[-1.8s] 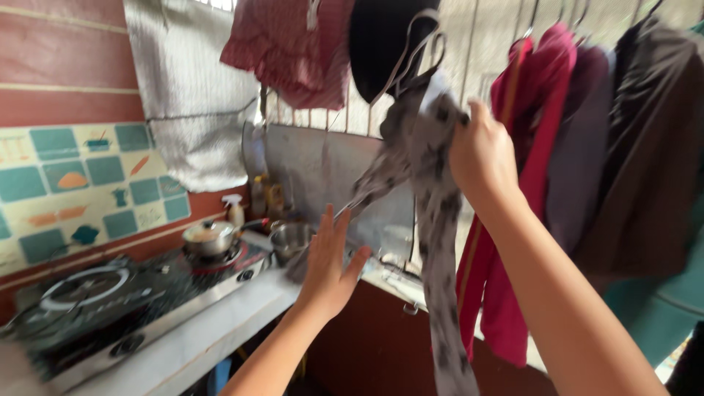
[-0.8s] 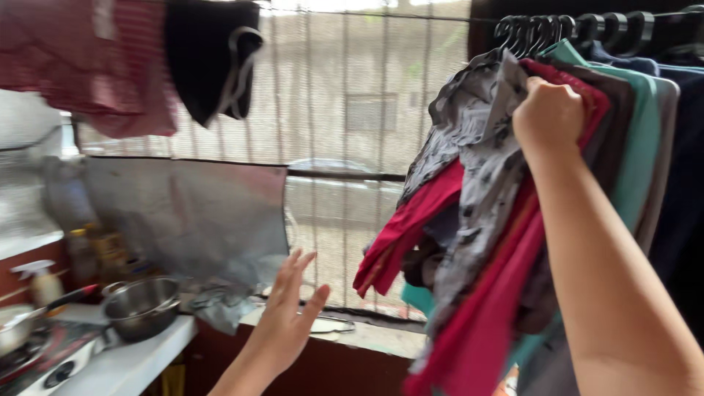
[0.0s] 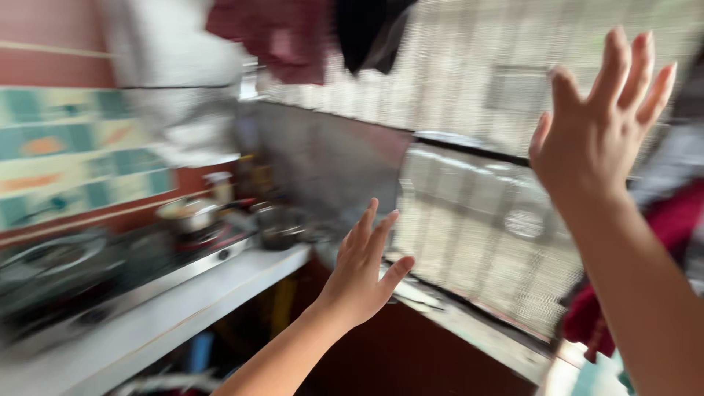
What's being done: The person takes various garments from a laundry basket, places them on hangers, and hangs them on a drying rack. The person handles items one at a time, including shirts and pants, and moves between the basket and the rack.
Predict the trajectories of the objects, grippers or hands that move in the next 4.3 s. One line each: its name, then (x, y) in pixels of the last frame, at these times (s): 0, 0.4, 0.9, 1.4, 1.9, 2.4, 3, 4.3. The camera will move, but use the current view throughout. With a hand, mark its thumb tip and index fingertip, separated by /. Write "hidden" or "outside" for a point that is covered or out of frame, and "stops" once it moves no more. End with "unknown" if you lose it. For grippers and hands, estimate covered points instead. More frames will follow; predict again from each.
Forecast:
left hand: (413, 260)/(393, 212) (87, 387)/(26, 350) outside unknown
right hand: (559, 125)/(562, 104) (178, 294)/(150, 247) outside outside outside outside outside outside

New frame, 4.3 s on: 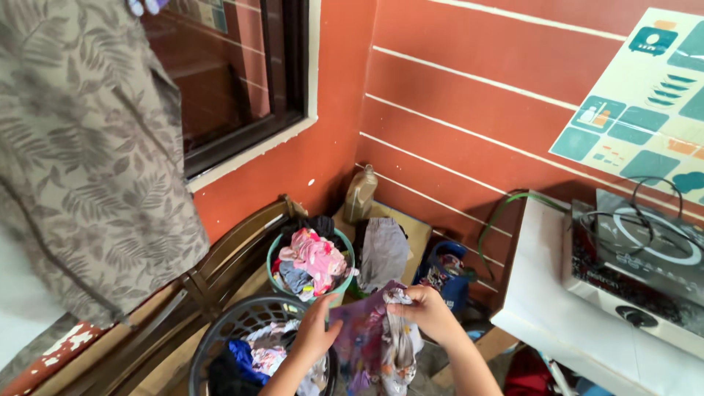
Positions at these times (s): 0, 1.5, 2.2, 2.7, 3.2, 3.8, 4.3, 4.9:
small white patterned garment: (400, 343) (358, 265) stops
purple multicoloured garment: (359, 339) (354, 257) stops
black garment: (225, 374) outside (282, 321) (342, 332) (400, 250) (373, 225) stops
small white and black garment: (299, 360) (299, 360) (299, 360) (299, 360) (299, 360) (291, 345) (270, 347) outside
left hand: (341, 322)/(336, 296) outside outside (336, 345)/(330, 332) (348, 357)/(347, 340) outside outside outside
right hand: (389, 308)/(392, 308) outside (291, 307)/(288, 289) (348, 337)/(341, 298) (393, 204)/(396, 192) (302, 366)/(292, 342) (277, 373)/(268, 351) (287, 361)/(299, 348)

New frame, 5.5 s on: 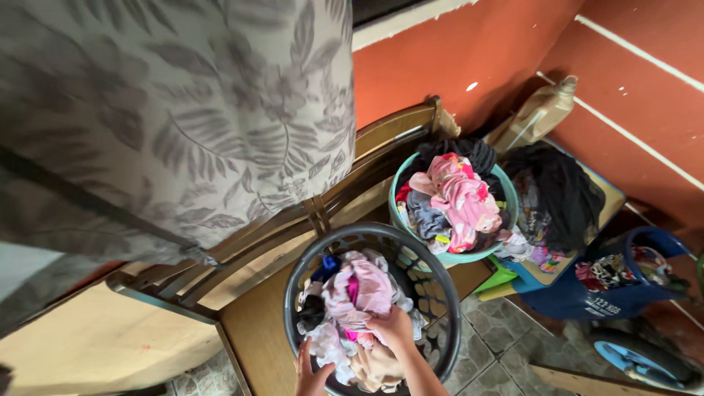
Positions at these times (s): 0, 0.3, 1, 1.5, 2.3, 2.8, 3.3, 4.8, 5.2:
bunch of pale pink clothes: (361, 295) (375, 307) (356, 394) (356, 394) hidden hidden hidden hidden hidden
light grey buttoned shorts: hidden hidden (375, 325) outside outside outside outside hidden outside
left hand: (338, 361)/(309, 327) (330, 361)/(308, 331) (341, 376)/(327, 335) (477, 362)/(494, 302) outside outside outside unknown
right hand: (369, 321)/(377, 314) (393, 326)/(404, 310) (397, 319)/(397, 319) outside outside unknown

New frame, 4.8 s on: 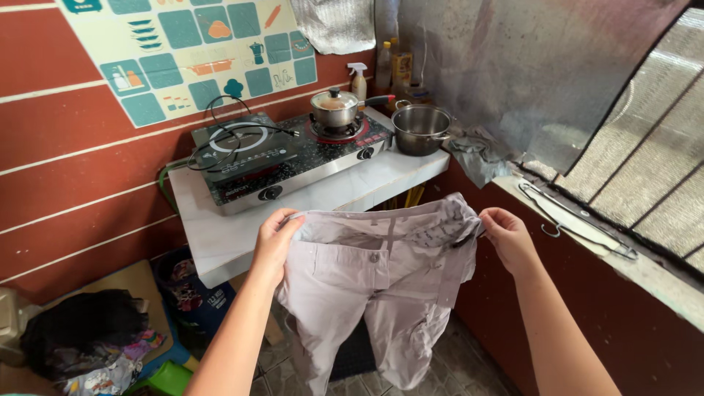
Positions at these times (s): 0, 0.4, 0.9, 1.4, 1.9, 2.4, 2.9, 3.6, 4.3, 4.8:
black plastic hanger: (570, 220) (570, 220) (570, 220) (579, 231) (526, 228) (481, 241) (400, 233) (408, 208) (449, 230) (464, 265)
light grey buttoned shorts: (374, 286) (392, 303) (449, 294) (463, 269) (447, 276) (402, 305) (311, 269) (398, 269) (421, 296) (432, 336)
left hand: (302, 219)/(304, 217) (308, 244)/(308, 239) (407, 227)/(419, 224) (432, 223)/(440, 211) (410, 229)/(419, 217) (377, 245)/(370, 228) (341, 280)/(331, 263) (399, 301)/(397, 271) (426, 317)/(426, 308) (435, 339)/(436, 321)
right hand: (483, 216)/(479, 216) (504, 240)/(497, 240) (533, 292)/(529, 293) (577, 247)/(585, 235) (560, 229)/(544, 222) (515, 246)/(499, 237) (436, 249)/(415, 243) (418, 219)/(408, 210) (449, 235)/(440, 225) (463, 263)/(453, 252)

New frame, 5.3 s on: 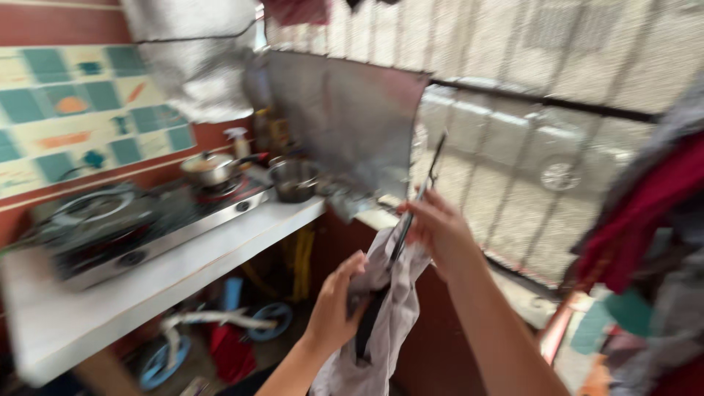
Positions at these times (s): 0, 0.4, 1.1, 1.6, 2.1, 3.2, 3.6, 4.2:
black plastic hanger: (416, 204) outside hidden hidden hidden hidden hidden hidden
light grey buttoned shorts: (380, 314) (576, 168) (664, 185) hidden hidden hidden hidden hidden
left hand: (368, 301)/(361, 256) (557, 197)/(585, 146) (494, 187)/(502, 136) (182, 360)/(150, 321) outside outside outside outside
right hand: (417, 204)/(413, 191) outside outside (219, 322)/(196, 279) outside outside outside (134, 329)/(97, 336)

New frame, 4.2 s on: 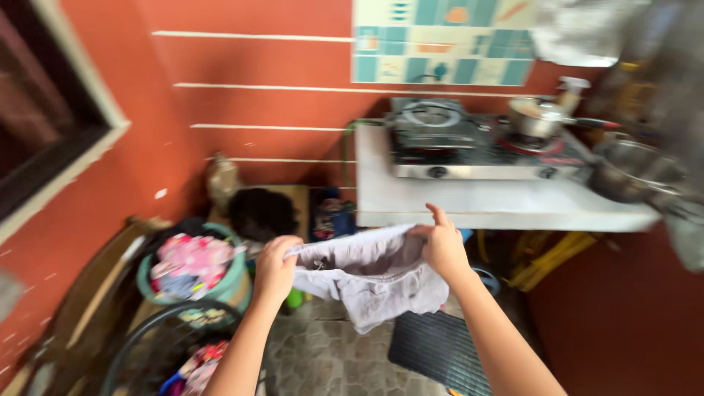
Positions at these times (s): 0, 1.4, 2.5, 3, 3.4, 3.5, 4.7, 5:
lavender drawstring shorts: (372, 275) (592, 384) outside outside outside outside hidden hidden
left hand: (296, 256)/(303, 244) (534, 320)/(550, 298) outside outside outside outside unknown
right hand: (432, 244)/(409, 232) (640, 320)/(637, 307) outside outside outside unknown

